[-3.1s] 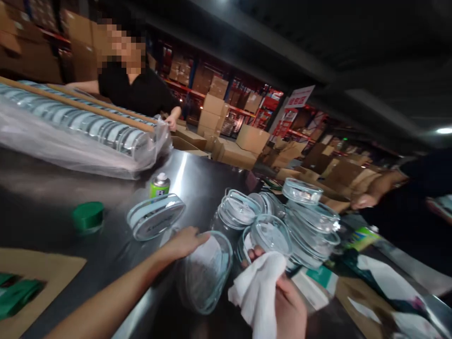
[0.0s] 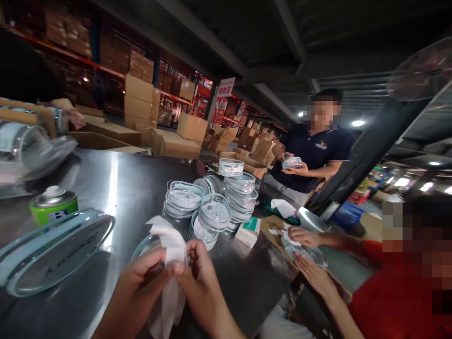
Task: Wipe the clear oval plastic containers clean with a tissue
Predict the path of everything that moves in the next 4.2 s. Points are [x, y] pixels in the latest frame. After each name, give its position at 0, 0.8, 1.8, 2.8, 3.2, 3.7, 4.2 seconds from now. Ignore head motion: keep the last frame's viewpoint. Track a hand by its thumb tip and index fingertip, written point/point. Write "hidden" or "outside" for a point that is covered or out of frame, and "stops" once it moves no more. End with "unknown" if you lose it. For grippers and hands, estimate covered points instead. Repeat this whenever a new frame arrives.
white tissue: [169, 259] [190, 248] [190, 251] [168, 254] [147, 273] [144, 269] [171, 266]
left hand: [182, 264]/[177, 271] [154, 225]/[151, 235] [148, 224]/[137, 243] [155, 226]/[144, 246] [133, 213]/[128, 228] [145, 222]/[135, 236] [158, 217]/[166, 234]
right hand: [181, 264]/[181, 258] [229, 230]/[225, 229] [236, 229]/[238, 233] [194, 244]/[212, 217] [166, 244]/[168, 260] [173, 250]/[162, 263] [184, 237]/[176, 235]

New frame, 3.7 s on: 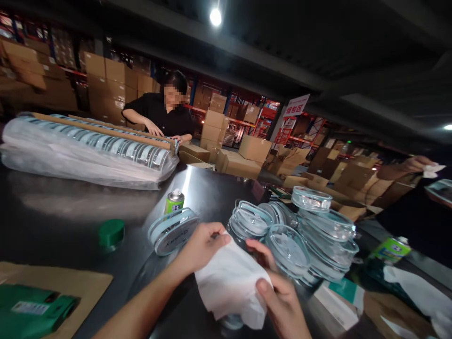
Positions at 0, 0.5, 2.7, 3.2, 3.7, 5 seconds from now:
white tissue: [232, 281] [252, 292] hidden [277, 280] [275, 278] [270, 275]
green spray can: [174, 202] [174, 202] [174, 172] [199, 276] [206, 271] [141, 195]
left hand: [231, 237]/[223, 247] [239, 236]/[243, 255] [184, 182]/[179, 158] [223, 273]/[236, 245] [231, 278]/[239, 255] [152, 186]/[132, 171]
right hand: [259, 276]/[245, 284] [266, 268]/[255, 261] unknown

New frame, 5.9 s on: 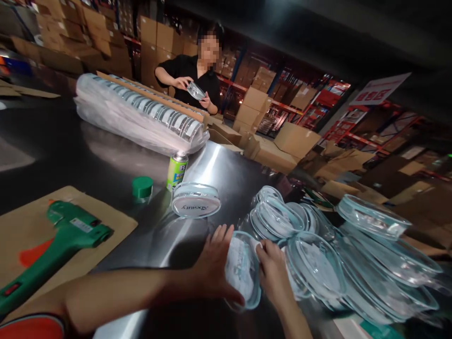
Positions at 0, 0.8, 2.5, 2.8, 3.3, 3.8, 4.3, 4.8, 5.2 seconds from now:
white tissue: [281, 256] [245, 254] [264, 250] [250, 244] [251, 267] [262, 248] [252, 260] [262, 253] [260, 250]
left hand: [245, 307]/[233, 225] [236, 301]/[235, 226] unknown
right hand: [265, 261]/[253, 252] [258, 262]/[247, 261] [256, 263]/[248, 267] [262, 262]/[251, 261] [262, 268]/[255, 273] [268, 261]/[257, 264] [265, 264]/[256, 269] [270, 265]/[257, 266] [271, 267]/[258, 267]

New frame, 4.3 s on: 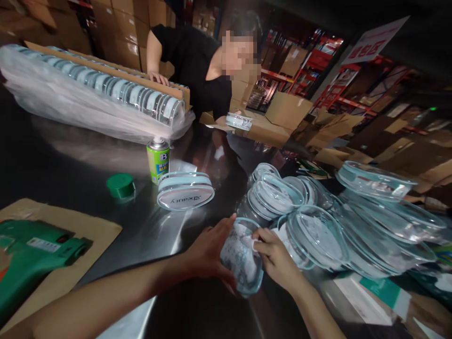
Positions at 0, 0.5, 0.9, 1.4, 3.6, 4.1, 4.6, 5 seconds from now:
clear oval container with teal trim and paper insert: [242, 254] [244, 258] [243, 256] [240, 256] [213, 232] stops
white tissue: [254, 244] [263, 236] [261, 233] [251, 237] [274, 266] [376, 304] [331, 323] [296, 338]
clear oval container with teal trim and Beauty lettering: [239, 121] [239, 121] [239, 121] [239, 121] [243, 164] [331, 337] outside [290, 333]
left hand: [240, 288]/[236, 215] [240, 292]/[238, 218] [238, 289]/[236, 217] [239, 287]/[236, 213] [245, 170]/[238, 164] outside/[289, 338] outside/[286, 303] outside/[277, 283]
right hand: [267, 246]/[259, 252] [272, 246]/[259, 249] [274, 248]/[260, 250] [270, 250]/[259, 252] [285, 260]/[270, 249] [392, 298]/[384, 281] unknown

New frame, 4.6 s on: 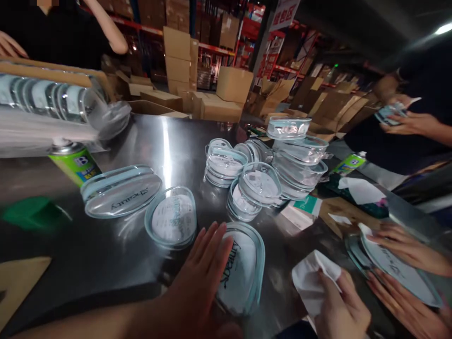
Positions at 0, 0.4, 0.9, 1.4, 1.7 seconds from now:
white tissue: [269, 241] [249, 265] [248, 241] [254, 261] [253, 261]
left hand: [236, 332]/[230, 244] [252, 335]/[233, 234] [250, 334]/[231, 233] stops

